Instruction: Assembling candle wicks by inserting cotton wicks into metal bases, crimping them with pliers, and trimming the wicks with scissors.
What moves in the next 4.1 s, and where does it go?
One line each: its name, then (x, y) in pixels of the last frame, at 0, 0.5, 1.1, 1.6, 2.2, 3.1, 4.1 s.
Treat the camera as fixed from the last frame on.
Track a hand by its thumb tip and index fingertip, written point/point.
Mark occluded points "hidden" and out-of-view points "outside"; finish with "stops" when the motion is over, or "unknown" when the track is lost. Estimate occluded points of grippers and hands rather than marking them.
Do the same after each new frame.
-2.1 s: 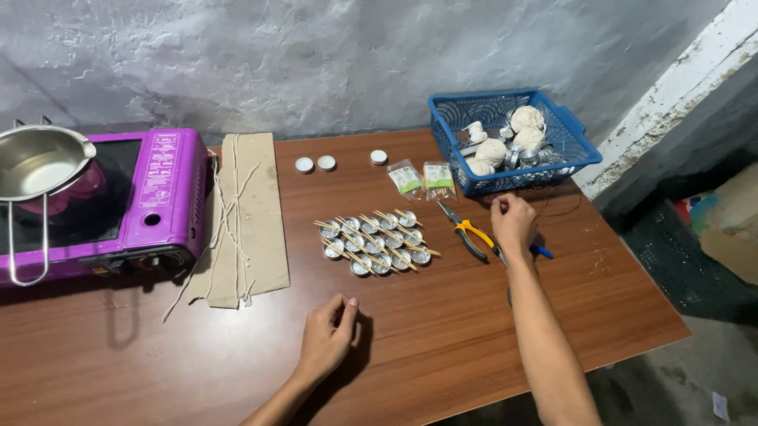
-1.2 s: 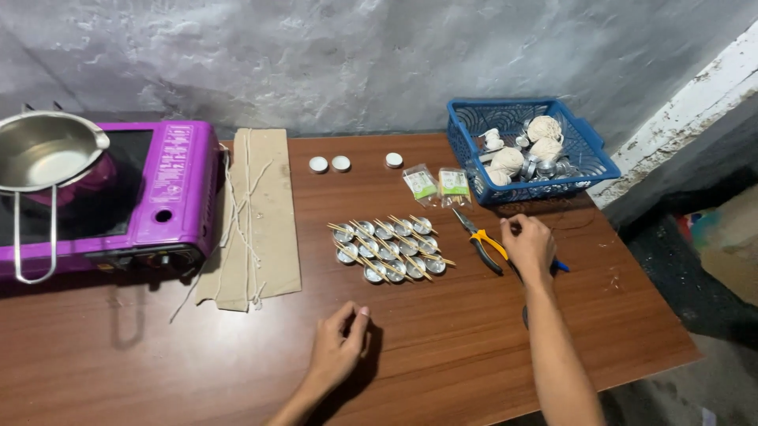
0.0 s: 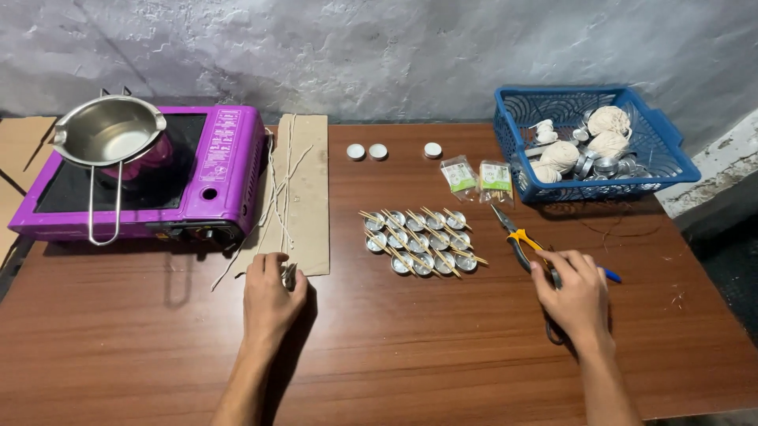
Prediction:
black-handled scissors: (553, 322) (553, 322) (570, 307) (574, 308) (571, 304) (554, 368) (428, 341)
short length of white wick: hidden hidden (348, 278) (371, 293) (373, 292) (388, 294) (410, 301)
left hand: (297, 273)/(284, 259) (289, 275)/(286, 283) (343, 283)/(343, 271) (366, 300)/(370, 288) (366, 300)/(367, 297) (385, 299)/(385, 300) (405, 306)/(408, 309)
right hand: (535, 266)/(539, 257) (559, 317)/(561, 310) (559, 322)/(569, 308) (565, 322)/(572, 310) (578, 308)/(586, 313) (570, 405)/(556, 389) (436, 365)/(450, 364)

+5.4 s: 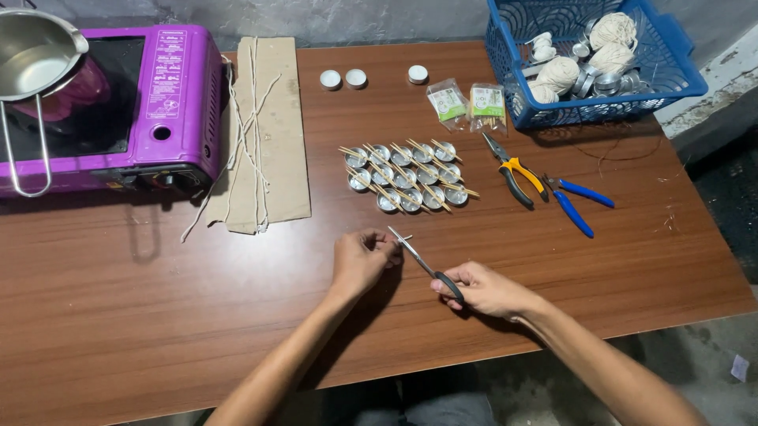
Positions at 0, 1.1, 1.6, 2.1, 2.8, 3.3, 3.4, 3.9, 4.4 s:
black-handled scissors: (429, 270) (585, 239) (610, 229) (604, 206) (590, 201) (595, 199) (592, 197) (575, 191) (575, 191)
blue-handled cutters: (572, 199) (572, 199) (572, 199) (572, 199) (571, 204) (562, 213) stops
short length of white wick: (400, 240) hidden hidden hidden (295, 212) (295, 213) (294, 214) hidden hidden
left hand: (395, 243)/(397, 245) (383, 245)/(379, 241) (302, 223)/(299, 224) (281, 219)/(284, 229) (297, 214)/(290, 211) (299, 216)/(290, 211) (299, 215)/(290, 211) (301, 217)/(294, 210) (304, 219)/(300, 213)
right hand: (429, 286)/(445, 302) (586, 263)/(613, 258) (593, 246)/(621, 246) (597, 226)/(616, 213) (594, 219)/(601, 207) (591, 215)/(601, 207) (590, 215)/(599, 206) (577, 175)/(573, 168) (491, 138)/(488, 133)

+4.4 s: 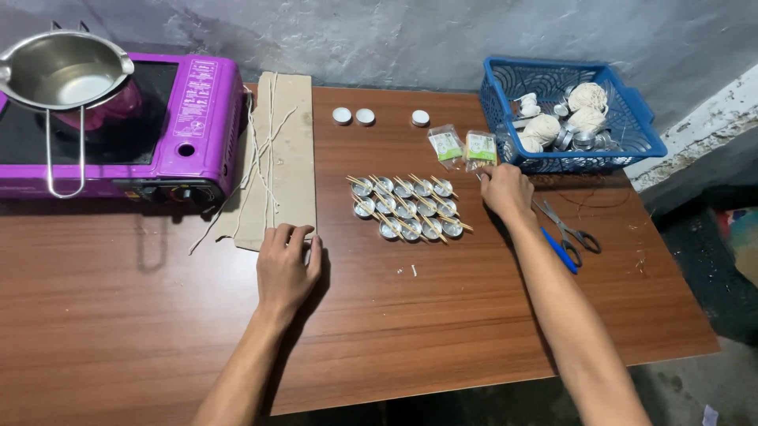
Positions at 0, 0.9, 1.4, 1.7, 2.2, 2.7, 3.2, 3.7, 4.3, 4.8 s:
pair of wooden toothpicks: hidden hidden hidden hidden hidden (482, 192) (403, 276) (402, 277) (398, 277) (397, 266)
left hand: (314, 238)/(311, 231) (313, 239)/(312, 234) (312, 239)/(311, 233) (310, 240)/(311, 232) (309, 239)/(310, 229) (314, 238)/(318, 226) (386, 288)/(390, 271) (384, 286)/(390, 273) (383, 283)/(387, 276) (383, 270)/(387, 266)
right hand: (485, 178)/(482, 173) (481, 169)/(484, 169) (484, 169)/(485, 168) (487, 171)/(487, 170) (498, 169)/(502, 169) (501, 198)/(504, 198) (420, 272)/(420, 271) (417, 275)/(417, 275) (412, 273)/(411, 274) (411, 265)/(408, 265)

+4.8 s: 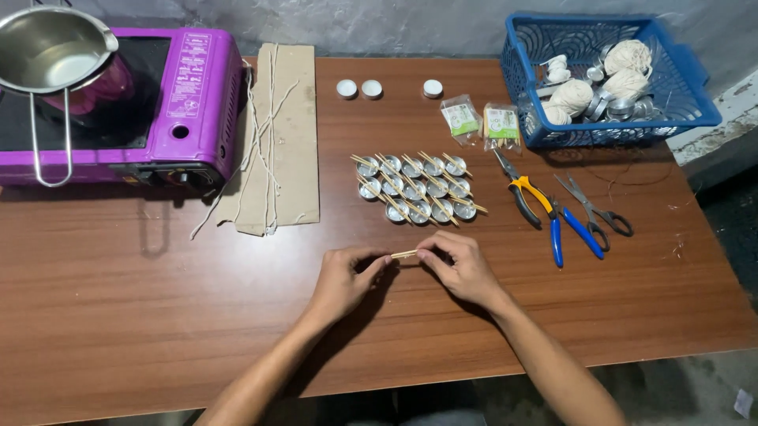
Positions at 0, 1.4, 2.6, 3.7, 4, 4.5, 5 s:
tiny white wick piece: hidden (423, 249) (408, 266) hidden hidden (409, 266) (409, 266)
pair of wooden toothpicks: (404, 254) (404, 256) (407, 266) (400, 276) (400, 270) (409, 266) (408, 267)
left hand: (389, 259)/(393, 254) (388, 264)/(391, 268) (389, 275)/(392, 276) (385, 279)/(389, 280) (386, 271)/(388, 271) (392, 274)/(399, 264) (392, 275)/(394, 269)
right hand: (419, 253)/(416, 253) (430, 248)/(427, 244) (409, 268)/(411, 248) (417, 273)/(409, 269) (420, 268)/(413, 265) stops

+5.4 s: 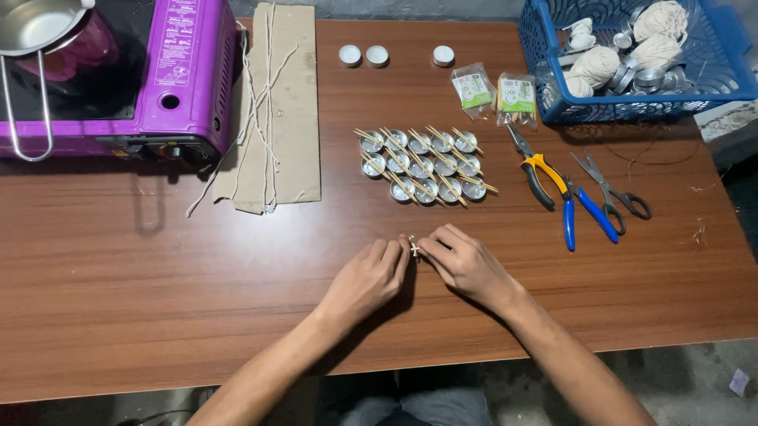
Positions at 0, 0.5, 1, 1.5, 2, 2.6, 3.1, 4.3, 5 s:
tiny white wick piece: (415, 250) (409, 254) (407, 255) (405, 257) (406, 243) (398, 237) (410, 250) stops
pair of wooden toothpicks: (415, 250) (407, 253) (404, 259) (405, 257) (409, 242) (400, 234) (410, 250) stops
left hand: (399, 260)/(403, 248) (399, 263)/(400, 265) (394, 259)/(395, 277) (398, 259)/(396, 273) (385, 260)/(394, 247) (381, 250)/(388, 242) (393, 261)/(405, 251) (398, 260)/(409, 257) (403, 259)/(411, 257)
right hand: (422, 249)/(416, 247) (418, 257)/(411, 246) (415, 258)/(407, 253) (411, 256)/(408, 256) (411, 245)/(405, 229) (426, 264)/(425, 263) (417, 249)/(411, 246) (442, 238)/(443, 223) (622, 166)/(631, 171)

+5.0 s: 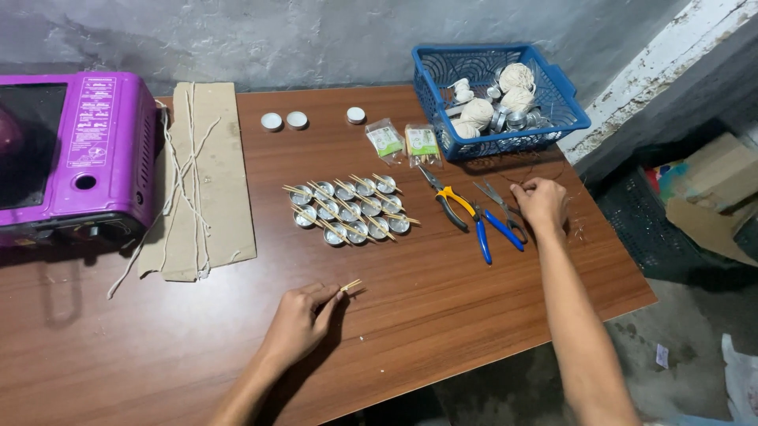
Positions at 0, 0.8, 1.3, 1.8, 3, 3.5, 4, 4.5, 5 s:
tiny white wick piece: (347, 289) (347, 289) (346, 289) (343, 286) (336, 277) (342, 282) (340, 285) hidden hidden
pair of wooden toothpicks: (351, 286) (352, 286) (350, 287) (347, 285) (337, 276) (343, 280) stops
thin copper wire: (516, 179) (516, 181) (507, 185) (471, 179) (323, 279) (334, 282) (330, 282) (337, 282) hidden
right hand: (513, 187)/(521, 190) (531, 181)/(528, 184) (514, 189)/(517, 193) (498, 185)/(495, 181) (351, 281)/(337, 272) (354, 289)/(343, 273) (357, 286)/(342, 273) (357, 284)/(346, 277) (349, 284)/(342, 279)

